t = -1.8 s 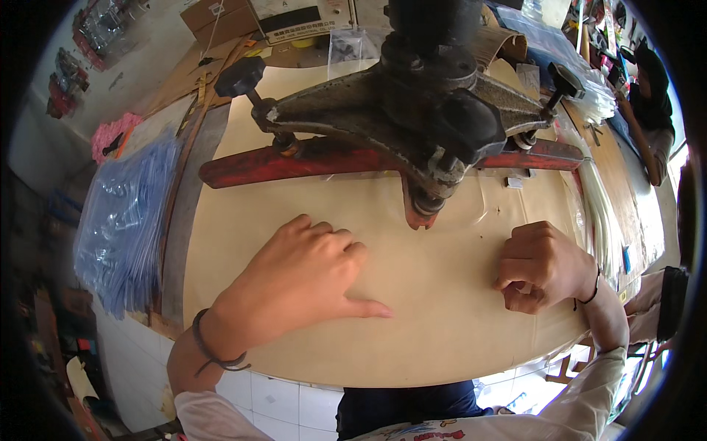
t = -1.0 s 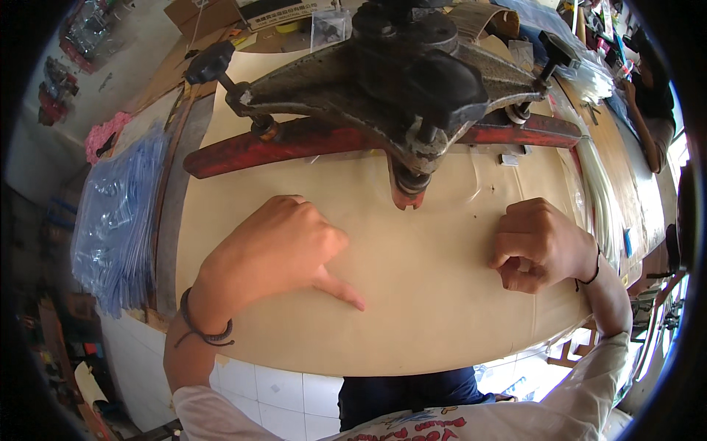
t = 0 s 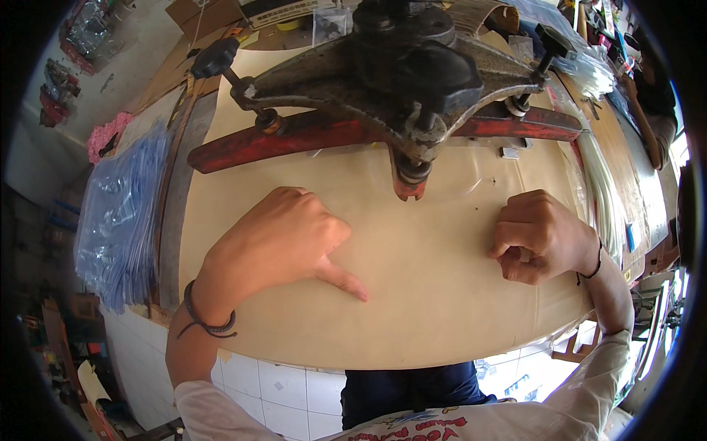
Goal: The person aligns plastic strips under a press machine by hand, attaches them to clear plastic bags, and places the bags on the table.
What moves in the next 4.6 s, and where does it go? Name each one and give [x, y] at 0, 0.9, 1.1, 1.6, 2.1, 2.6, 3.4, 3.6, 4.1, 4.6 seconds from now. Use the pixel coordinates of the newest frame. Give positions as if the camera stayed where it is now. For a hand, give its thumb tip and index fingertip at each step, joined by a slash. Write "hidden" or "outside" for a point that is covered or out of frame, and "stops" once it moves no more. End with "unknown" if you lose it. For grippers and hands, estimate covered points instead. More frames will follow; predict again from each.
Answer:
clear plastic bag with loop handle: [398, 123] [398, 123] [398, 123] [398, 123] [398, 123] [398, 123] [407, 109] [410, 104] [408, 98] [394, 119]
left hand: [359, 300]/[299, 250] [359, 301]/[300, 250] [356, 298]/[302, 250] [359, 298]/[301, 249] [361, 299]/[306, 253] [363, 299]/[308, 253] [344, 169]/[348, 149] [340, 160]/[357, 131] [341, 146]/[355, 127] [339, 147]/[346, 131]
right hand: [506, 256]/[508, 253] [507, 256]/[507, 255] [506, 255]/[507, 255] [505, 257]/[507, 253] [506, 260]/[508, 254] [504, 260]/[506, 255] [502, 159]/[493, 145] [492, 148]/[483, 128] [484, 151]/[478, 134] [468, 146]/[465, 138]

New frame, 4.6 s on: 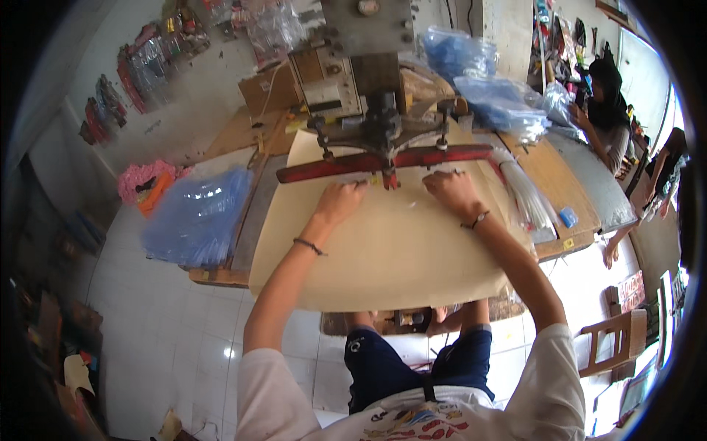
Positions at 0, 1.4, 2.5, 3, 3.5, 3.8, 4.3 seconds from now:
clear plastic bag with loop handle: [389, 176] [353, 242] [418, 281] [418, 311] [468, 311] [603, 178] [588, 155]
left hand: [358, 190]/[362, 182] [385, 249]/[383, 222] [401, 263]/[373, 249] [394, 300]/[390, 294] [392, 280]/[396, 271] [375, 259]/[369, 240] [371, 261]/[367, 244]
right hand: [429, 185]/[428, 182] [409, 192]/[403, 187] [411, 242]/[403, 241] [441, 302]/[432, 286] [528, 283]/[525, 276] [652, 157]/[647, 142] [627, 160]/[628, 151]

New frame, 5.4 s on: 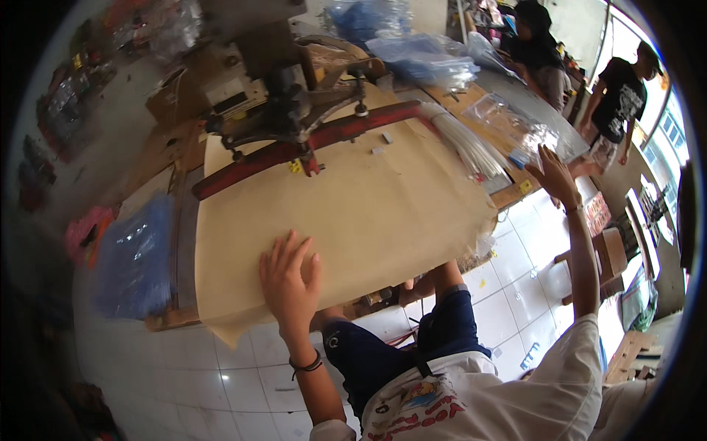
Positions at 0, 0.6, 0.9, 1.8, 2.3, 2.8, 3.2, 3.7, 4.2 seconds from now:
small clear plastic tabs: hidden hidden hidden [521, 161] [516, 164] [324, 241] [320, 244] [312, 241] [313, 232]
left hand: [312, 257]/[305, 239] [320, 256]/[312, 239] [311, 256]/[306, 243] [310, 256]/[306, 241] [309, 257]/[306, 242] [313, 256]/[306, 246] [311, 255]/[305, 250] [306, 254]/[309, 254] [304, 243]/[314, 242]
right hand: [529, 167]/[541, 145] [406, 209]/[401, 205] [475, 174]/[473, 166] [516, 169]/[525, 154] [500, 174]/[508, 149] [336, 255]/[317, 224] [330, 259]/[308, 229] [326, 244]/[319, 251] [326, 237]/[323, 245]

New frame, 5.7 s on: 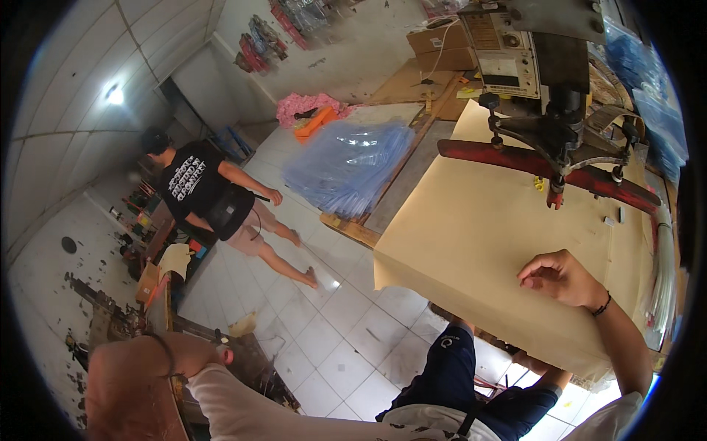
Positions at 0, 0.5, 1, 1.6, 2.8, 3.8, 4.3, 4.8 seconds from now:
left hand: [173, 242]/[169, 227] [301, 291]/[302, 288] [451, 337]/[456, 337] [380, 149]/[362, 144] [343, 139]/[343, 145] [358, 179]/[341, 171] [359, 175]/[348, 172] [354, 172]/[348, 175]

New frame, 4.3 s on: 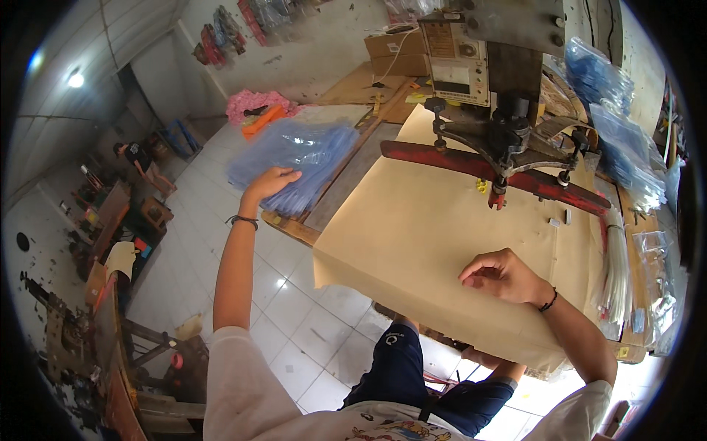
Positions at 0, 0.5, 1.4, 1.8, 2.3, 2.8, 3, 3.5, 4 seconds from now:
small clear plastic tabs: [471, 282] [470, 281] [473, 282] [473, 275] [472, 269] [473, 275] [471, 271] [462, 263] [468, 265]
flat clear plastic bag: [293, 160] [291, 156] [256, 122] [324, 173] [403, 235] [401, 243] [397, 233] [414, 224] [423, 225]
left hand: [300, 174]/[290, 171] [295, 171]/[289, 174] [209, 116]/[221, 108] [274, 190]/[287, 182] [367, 327]/[381, 313] [427, 255]/[432, 219] [428, 248]/[439, 214] [423, 258]/[439, 251] [454, 269]/[449, 240]
right hand: [470, 285]/[462, 280] [470, 283]/[462, 278] [472, 283]/[463, 280] [472, 288]/[464, 272] [469, 289]/[463, 255] [473, 294]/[465, 266] [472, 284]/[467, 258] stops

